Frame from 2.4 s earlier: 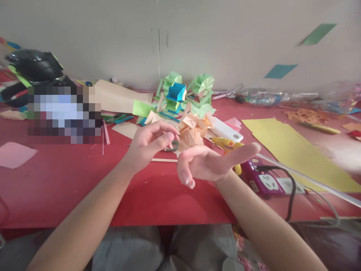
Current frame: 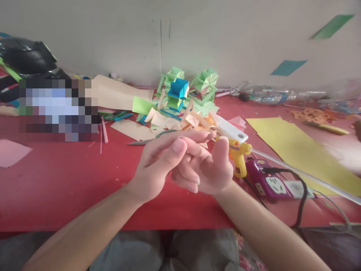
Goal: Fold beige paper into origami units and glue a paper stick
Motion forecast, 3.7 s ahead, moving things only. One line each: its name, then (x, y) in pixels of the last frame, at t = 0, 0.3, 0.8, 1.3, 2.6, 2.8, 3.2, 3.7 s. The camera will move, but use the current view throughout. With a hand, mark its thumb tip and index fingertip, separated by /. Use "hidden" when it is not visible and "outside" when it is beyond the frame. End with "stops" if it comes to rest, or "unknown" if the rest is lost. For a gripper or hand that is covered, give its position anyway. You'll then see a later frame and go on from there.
left hand: (186, 141)/(204, 140) (188, 147)/(207, 160) (189, 145)/(200, 144) (187, 155)/(186, 144) (186, 156)/(201, 146) (185, 156)/(198, 147) (182, 157)/(193, 143) (182, 149)/(186, 133)
right hand: (212, 129)/(158, 145) (201, 133)/(153, 151) (222, 143)/(161, 139) (219, 221)/(178, 141) (186, 236)/(185, 145) (185, 238)/(186, 144) (192, 244)/(178, 146) (256, 156)/(172, 131)

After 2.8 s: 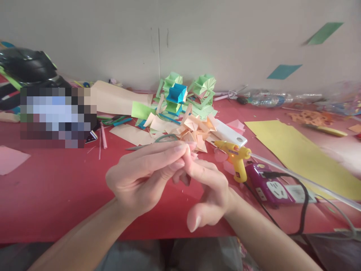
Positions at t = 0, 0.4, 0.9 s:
left hand: (183, 164)/(196, 156) (180, 165)/(191, 152) (180, 157)/(183, 142)
right hand: (184, 250)/(184, 152) (191, 256)/(176, 153) (254, 164)/(170, 138)

